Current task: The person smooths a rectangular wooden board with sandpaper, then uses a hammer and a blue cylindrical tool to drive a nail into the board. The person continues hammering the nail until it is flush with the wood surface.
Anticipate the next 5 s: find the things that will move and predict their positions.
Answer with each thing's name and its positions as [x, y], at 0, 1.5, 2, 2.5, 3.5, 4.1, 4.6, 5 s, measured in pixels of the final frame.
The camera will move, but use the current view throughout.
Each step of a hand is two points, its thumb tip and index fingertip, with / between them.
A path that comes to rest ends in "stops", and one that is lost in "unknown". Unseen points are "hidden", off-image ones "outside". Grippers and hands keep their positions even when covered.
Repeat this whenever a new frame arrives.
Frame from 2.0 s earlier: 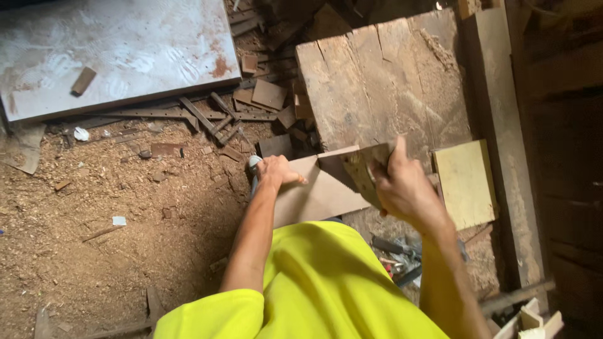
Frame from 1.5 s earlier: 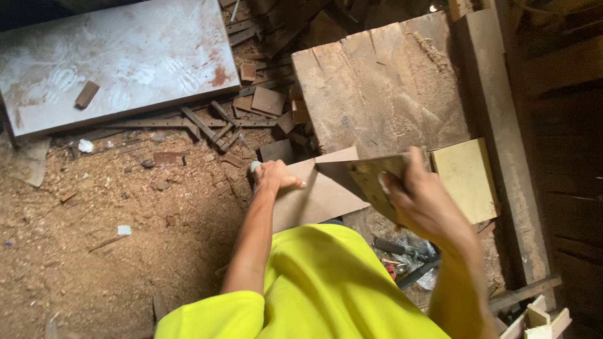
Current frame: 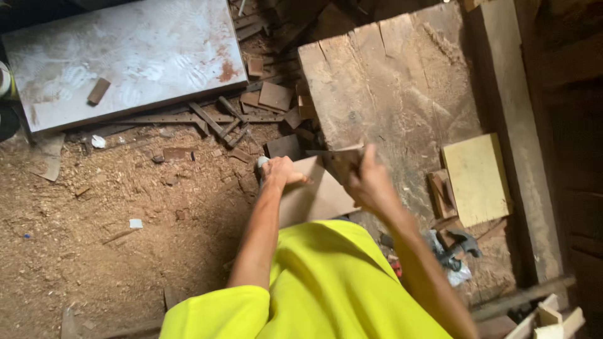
rectangular plywood board: [314, 193] [309, 191] [313, 181] [321, 186] [320, 93] outside [346, 94] [351, 120]
hand saw: [341, 164] [330, 163] [418, 193] [445, 211] [393, 130] [456, 159] stops
left hand: [307, 183]/[286, 171] [307, 181]/[283, 175] [305, 177]/[281, 166] [313, 182]/[289, 174] [287, 125]/[275, 120] [278, 61]/[279, 60] [308, 124]/[304, 137] [311, 143]/[308, 158]
right hand: [347, 168]/[361, 160] [336, 168]/[348, 162] [461, 204]/[461, 196] [478, 228]/[478, 218] [387, 194]/[389, 171] [433, 103]/[419, 79] [381, 128]/[380, 111] [379, 145]/[380, 125]

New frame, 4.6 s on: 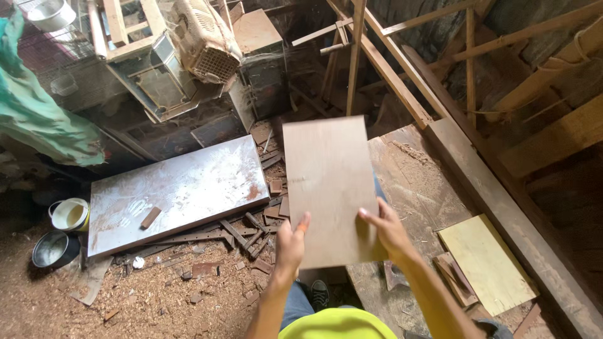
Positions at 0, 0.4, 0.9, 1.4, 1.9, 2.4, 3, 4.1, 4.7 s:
rectangular plywood board: [332, 191] [341, 210] [341, 217] [343, 214] [346, 218] [343, 219] [350, 218] [359, 198] [359, 205]
left hand: [307, 213]/[307, 225] [311, 229]/[312, 243] [313, 237]/[311, 256] [297, 207]/[303, 211] [296, 202]/[303, 222] [294, 210]/[299, 207] [296, 213]/[303, 220] [309, 205]/[304, 203] [310, 207]/[306, 206]
right hand: [360, 212]/[361, 201] [364, 226]/[366, 213] [365, 232]/[371, 216] [370, 236]/[368, 222] [377, 236]/[374, 223] [376, 237]/[372, 223] [378, 241]/[371, 229] [391, 234]/[391, 220] [389, 233]/[390, 217]

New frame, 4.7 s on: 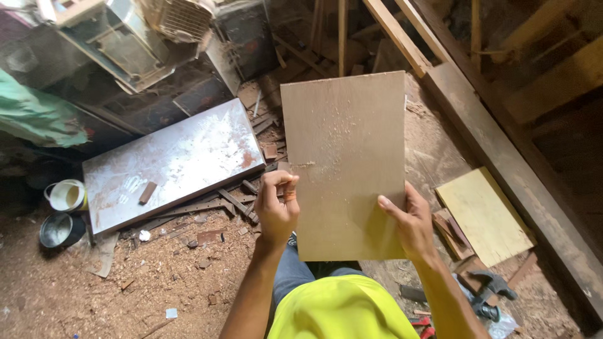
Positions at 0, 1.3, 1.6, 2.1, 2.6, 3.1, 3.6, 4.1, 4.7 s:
rectangular plywood board: [347, 168] [355, 153] [346, 151] [341, 170] [336, 176] [338, 181] [345, 174] [341, 183] [347, 181]
left hand: [291, 175]/[288, 175] [287, 170]/[286, 177] [291, 166]/[288, 157] [282, 179]/[287, 177] [269, 188]/[279, 191] [278, 215]/[297, 189] [301, 225]/[308, 202] [299, 220]/[308, 208] [292, 218]/[303, 213]
right hand: [380, 196]/[381, 178] [390, 188]/[391, 173] [384, 194]/[386, 180] [379, 197]/[375, 181] [379, 202]/[368, 184] [380, 207]/[367, 186] [381, 204]/[363, 181] [374, 208]/[353, 185] [389, 205]/[374, 181]

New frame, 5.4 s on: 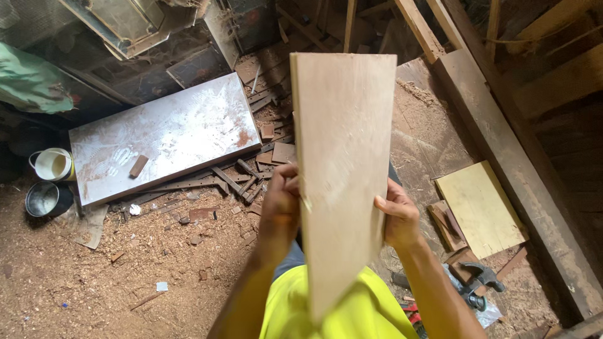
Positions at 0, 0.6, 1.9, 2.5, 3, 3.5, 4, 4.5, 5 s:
rectangular plywood board: [343, 174] [316, 201] [317, 233] [310, 226] [319, 233] [317, 234] [317, 231] stops
hand saw: [393, 174] [384, 172] [323, 200] [336, 238] [332, 215] [359, 238] [344, 213] [363, 215] [328, 205]
left hand: [289, 185]/[308, 181] [308, 196]/[300, 185] [301, 195]/[295, 214] [290, 193]/[290, 213] [301, 197]/[299, 218] [299, 197]/[297, 213] [301, 196]/[298, 210] [302, 193]/[298, 206] [300, 189]/[297, 201]
right hand: [379, 201]/[363, 178] [380, 237]/[386, 224] [339, 223]/[344, 239] [349, 256]/[359, 272] [340, 229]/[345, 232] [380, 256]/[386, 241] [354, 222]/[364, 212] [383, 216]/[398, 207] [337, 210]/[349, 182]

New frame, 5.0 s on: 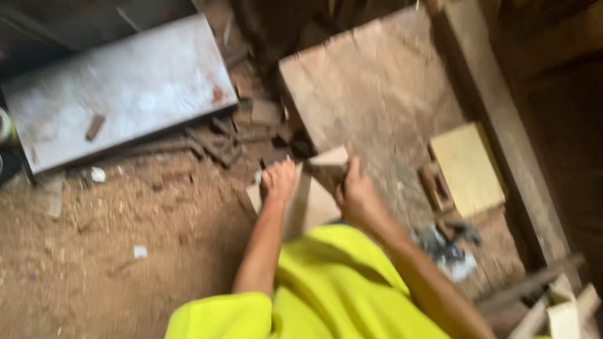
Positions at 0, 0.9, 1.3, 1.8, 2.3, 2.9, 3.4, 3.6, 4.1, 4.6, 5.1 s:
rectangular plywood board: [303, 196] [308, 202] [307, 202] [306, 203] [305, 204] [303, 201] [308, 205] [309, 202] [354, 165] [388, 154] [369, 159]
hand saw: [327, 175] [347, 185] [364, 189] [354, 186] [352, 189] [368, 187] [350, 181] [372, 186] [465, 177] [421, 182] [430, 172]
left hand: [287, 156]/[283, 169] [293, 164]/[291, 184] [293, 164]/[290, 183] [293, 165]/[289, 182] [290, 165]/[287, 181] [288, 165]/[284, 182] [294, 165]/[287, 180] [296, 161]/[288, 177] [354, 124]/[335, 138] [397, 107]/[377, 116] [403, 142]/[384, 137]
right hand: [337, 181]/[350, 149] [364, 191]/[372, 182] [386, 194]/[391, 188] [375, 184]/[381, 179] [373, 187]/[380, 182] [391, 187]/[396, 185] [371, 187]/[377, 180] [399, 194]/[404, 189] [461, 214]/[456, 217] [374, 233]/[383, 222] [369, 216]/[384, 215]

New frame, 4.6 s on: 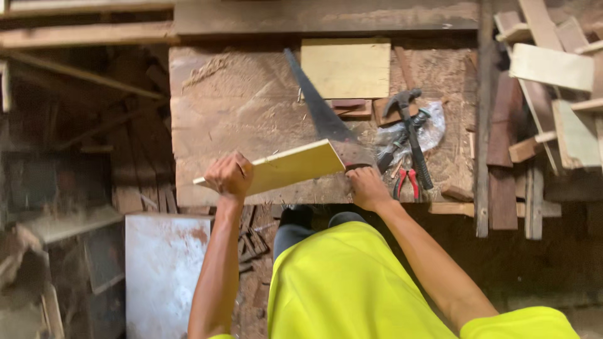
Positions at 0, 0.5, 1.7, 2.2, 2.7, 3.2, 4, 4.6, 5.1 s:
rectangular plywood board: [278, 169] [280, 177] [296, 157] [289, 170] [293, 195] [292, 204] [299, 203] [300, 200] [303, 197]
dark brown sandpaper block: [348, 105] [348, 105] [341, 108] [339, 126] [300, 176] [306, 174] [318, 154] [305, 169] [314, 160]
left hand: [235, 150]/[240, 165] [274, 145]/[265, 156] [283, 154]/[283, 150] [283, 159]/[272, 160] [275, 196]/[270, 175] [278, 203]/[274, 182] [287, 200]/[284, 176] [286, 196]/[282, 181] [292, 191]/[289, 172]
right hand: [354, 189]/[349, 176] [333, 195]/[340, 179] [353, 95]/[353, 93] [351, 119]/[341, 111] [299, 179]/[290, 170] [298, 186]/[296, 169] [308, 174]/[304, 169] [309, 170]/[303, 166] [318, 167]/[308, 162]

